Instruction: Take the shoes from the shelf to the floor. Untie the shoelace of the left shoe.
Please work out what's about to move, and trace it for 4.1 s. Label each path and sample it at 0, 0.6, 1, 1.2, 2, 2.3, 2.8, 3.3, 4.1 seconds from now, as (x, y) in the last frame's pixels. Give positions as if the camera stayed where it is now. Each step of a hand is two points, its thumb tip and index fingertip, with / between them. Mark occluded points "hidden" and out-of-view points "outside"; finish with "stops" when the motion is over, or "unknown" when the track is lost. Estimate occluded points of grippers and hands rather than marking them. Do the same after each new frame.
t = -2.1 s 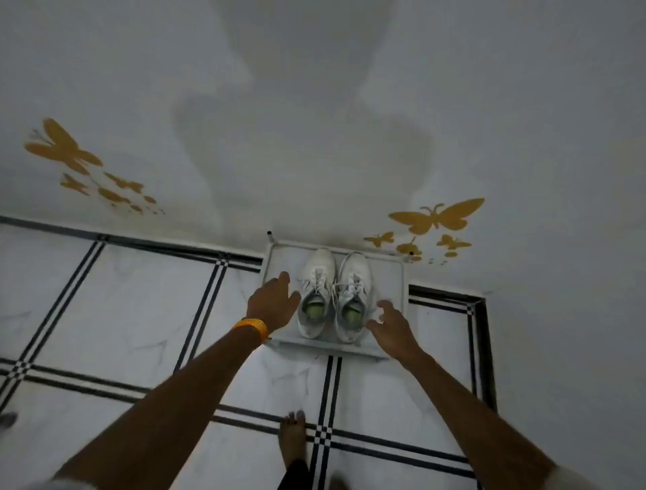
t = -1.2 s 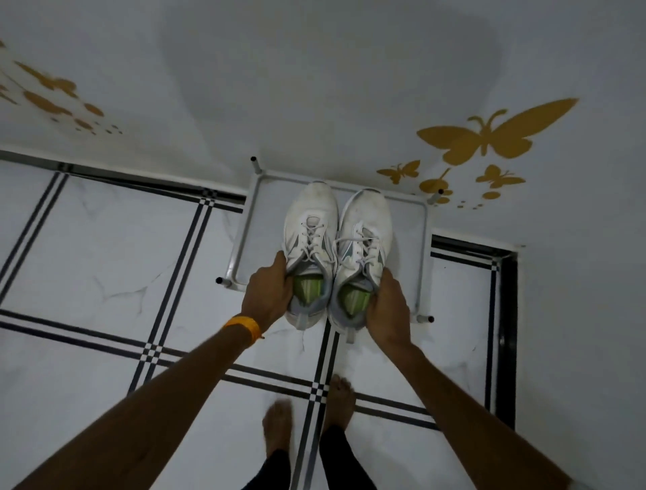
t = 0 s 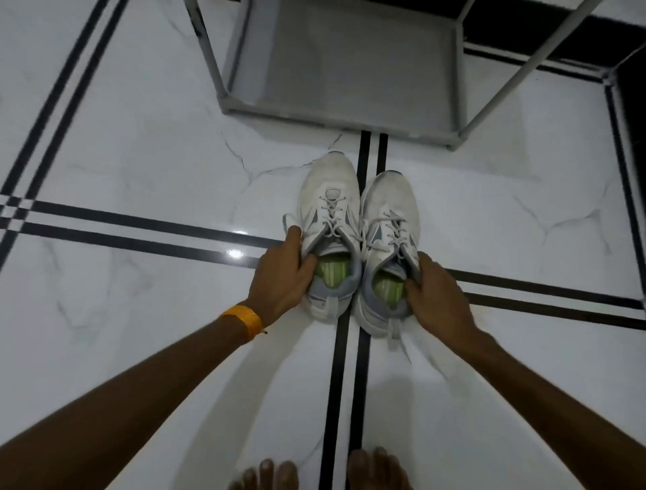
white sneaker with green insole: (330, 235) (330, 251) (331, 252) (333, 255) (334, 285) (338, 287) (338, 287) (338, 297) (336, 284)
white sneaker with green insole: (387, 253) (396, 290) stops
left hand: (316, 248)/(307, 249) (318, 225)/(312, 231) (329, 234)/(318, 239) (334, 244)/(310, 239) (368, 205)/(336, 191) (379, 150)/(354, 134) (392, 127)/(380, 156) (377, 180)/(376, 144) (361, 137)/(348, 159)
right hand: (405, 278)/(410, 264) (352, 243)/(359, 259) (344, 239)/(362, 249) (339, 245)/(366, 249) (400, 112)/(430, 145) (383, 38)/(428, 54) (374, 167)/(373, 157) (389, 19)/(404, 55) (391, 125)/(395, 124)

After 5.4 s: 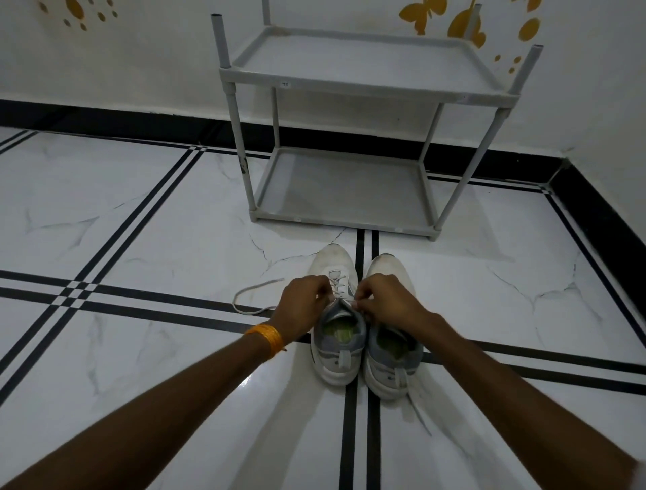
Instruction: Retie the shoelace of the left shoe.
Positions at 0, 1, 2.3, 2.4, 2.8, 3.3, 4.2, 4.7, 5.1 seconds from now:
left hand: (332, 294)/(330, 296) (313, 283)/(312, 298) (343, 276)/(342, 273) (343, 278)/(340, 274) (343, 278)/(339, 280) (341, 285)/(334, 287) (336, 281)/(340, 287) (310, 290)/(312, 292) (305, 286)/(304, 295)
right hand: (355, 305)/(358, 309) (345, 282)/(337, 280) (336, 292)/(332, 270) (336, 293)/(334, 269) (337, 295)/(330, 275) (344, 290)/(341, 284) (337, 287)/(340, 276) (381, 303)/(388, 308) (378, 292)/(385, 303)

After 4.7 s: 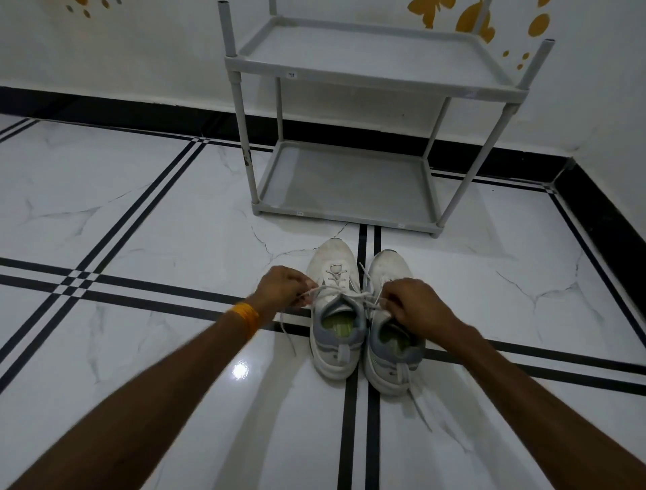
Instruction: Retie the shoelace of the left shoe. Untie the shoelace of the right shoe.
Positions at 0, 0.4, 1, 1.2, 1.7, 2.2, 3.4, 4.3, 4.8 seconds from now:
white sneaker with green insole: (336, 308) (335, 311) (334, 310) (335, 310) (336, 311) (329, 311) (287, 307) (290, 299) (290, 299)
white sneaker with green insole: (392, 324) (392, 324) (392, 324) (392, 324) (392, 324) (392, 324) (392, 324) (408, 330) (389, 329)
left hand: (312, 283)/(314, 286) (308, 280)/(306, 288) (285, 283)/(285, 293) (286, 283)/(285, 293) (328, 291)/(325, 291) (325, 278)/(322, 305) (267, 278)/(261, 297) (394, 310)/(389, 318) (384, 320)/(364, 312)
right hand: (383, 298)/(390, 303) (381, 287)/(387, 298) (397, 332)/(394, 311) (391, 318)/(390, 302) (357, 302)/(357, 298) (344, 279)/(340, 305) (306, 285)/(298, 297) (424, 319)/(430, 330) (400, 328)/(414, 325)

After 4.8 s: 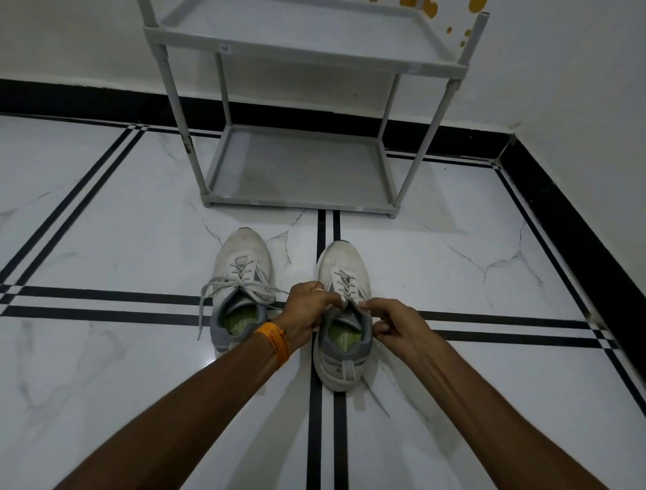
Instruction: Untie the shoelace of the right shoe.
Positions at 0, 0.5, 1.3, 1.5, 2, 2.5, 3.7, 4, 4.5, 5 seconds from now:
white sneaker with green insole: (343, 315) (341, 316) (332, 319) (344, 314) (350, 319) (337, 310) stops
left hand: (344, 304)/(323, 299) (348, 310)/(326, 305) (348, 274)/(339, 285) (351, 281)/(349, 276) (346, 251)/(358, 230) (342, 243)/(352, 262) (344, 240)/(353, 260) (339, 246)/(334, 241) (342, 245)/(343, 259) (341, 244)/(340, 254)
right hand: (360, 311)/(374, 306) (347, 312)/(382, 314) (381, 190)/(390, 204) (409, 195)/(413, 203) (335, 188)/(352, 208) (331, 286)/(331, 285) (350, 173)/(349, 172) (369, 182)/(368, 182) (360, 232)/(362, 233) (345, 268)/(345, 272)

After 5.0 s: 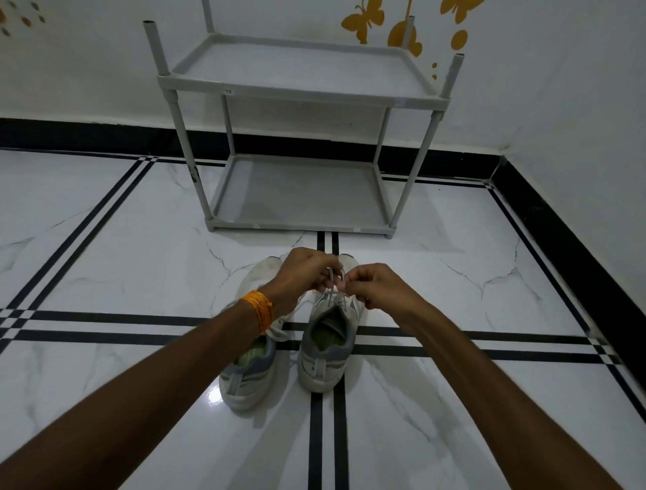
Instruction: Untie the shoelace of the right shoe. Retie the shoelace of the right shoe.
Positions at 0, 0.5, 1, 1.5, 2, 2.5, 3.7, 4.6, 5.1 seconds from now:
white sneaker with green insole: (331, 323) (332, 318) (331, 312) (338, 327) (337, 333) stops
left hand: (337, 264)/(337, 274) (282, 279)/(274, 285) (325, 284)/(326, 273) (319, 307)/(312, 312) (319, 316)/(314, 315) (322, 315)/(307, 330) (319, 285)/(331, 291) (343, 295)/(323, 285) (340, 295)/(331, 298)
right hand: (341, 287)/(342, 291) (439, 287)/(447, 307) (363, 301)/(365, 299) (362, 314)/(364, 322) (353, 301)/(341, 307) (340, 288)/(332, 287) (335, 297)/(330, 288) (338, 309)/(328, 292) (337, 311)/(326, 294)

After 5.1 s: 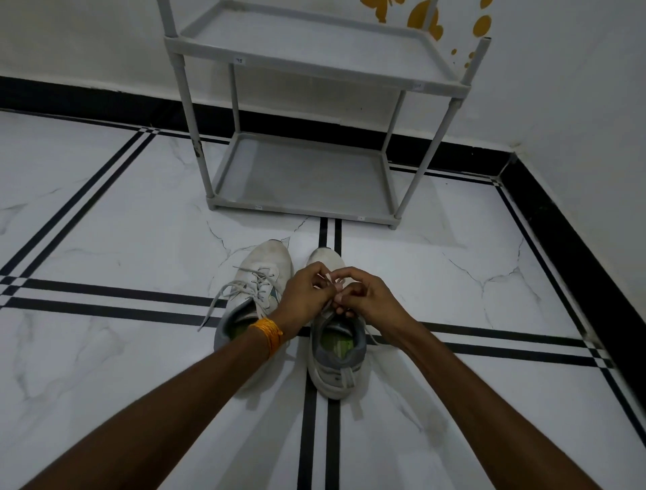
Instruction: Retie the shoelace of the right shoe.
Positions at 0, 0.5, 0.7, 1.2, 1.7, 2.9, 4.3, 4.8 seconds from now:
left hand: (342, 282)/(333, 285) (340, 296)/(342, 291) (333, 289)/(335, 289) (335, 292)/(339, 295) (303, 286)/(296, 300) (287, 292)/(283, 286) (331, 299)/(323, 293) (327, 293)/(320, 317)
right hand: (338, 298)/(328, 280) (337, 299)/(342, 293) (341, 295)/(345, 294) (334, 297)/(337, 285) (383, 318)/(389, 327) (389, 342)/(394, 340) (361, 301)/(362, 320) (349, 308)/(350, 314)

